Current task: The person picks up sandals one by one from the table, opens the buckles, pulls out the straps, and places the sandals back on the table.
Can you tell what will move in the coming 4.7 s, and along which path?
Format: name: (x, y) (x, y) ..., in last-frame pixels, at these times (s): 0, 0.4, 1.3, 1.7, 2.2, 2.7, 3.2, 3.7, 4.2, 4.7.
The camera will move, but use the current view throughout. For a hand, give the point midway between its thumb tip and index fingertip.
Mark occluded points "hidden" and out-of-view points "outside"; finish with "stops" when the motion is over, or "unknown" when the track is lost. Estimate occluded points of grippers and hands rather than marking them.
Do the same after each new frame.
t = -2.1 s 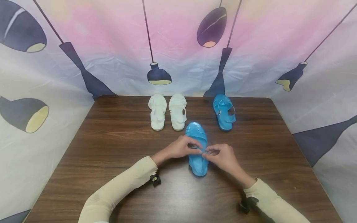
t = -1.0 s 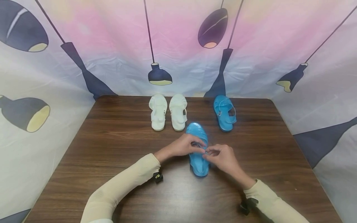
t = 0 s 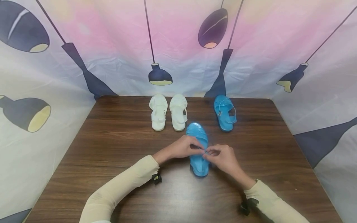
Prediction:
left hand: (200, 152) (199, 151) (199, 153) (195, 153) (192, 153) (189, 149) (193, 144) (194, 141) (195, 140) (189, 137)

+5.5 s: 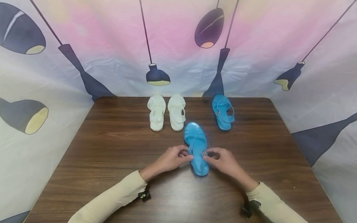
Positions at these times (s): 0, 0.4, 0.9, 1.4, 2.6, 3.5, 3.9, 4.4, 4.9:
blue plastic sandal: (197, 149) (198, 149) (198, 149) (198, 147) (202, 131) (205, 115) stops
left hand: (188, 155) (190, 156) (191, 157) (191, 155) (194, 135) (197, 116) stops
right hand: (200, 155) (199, 156) (199, 155) (201, 152) (205, 136) (206, 117) (206, 113) (205, 112) (203, 116)

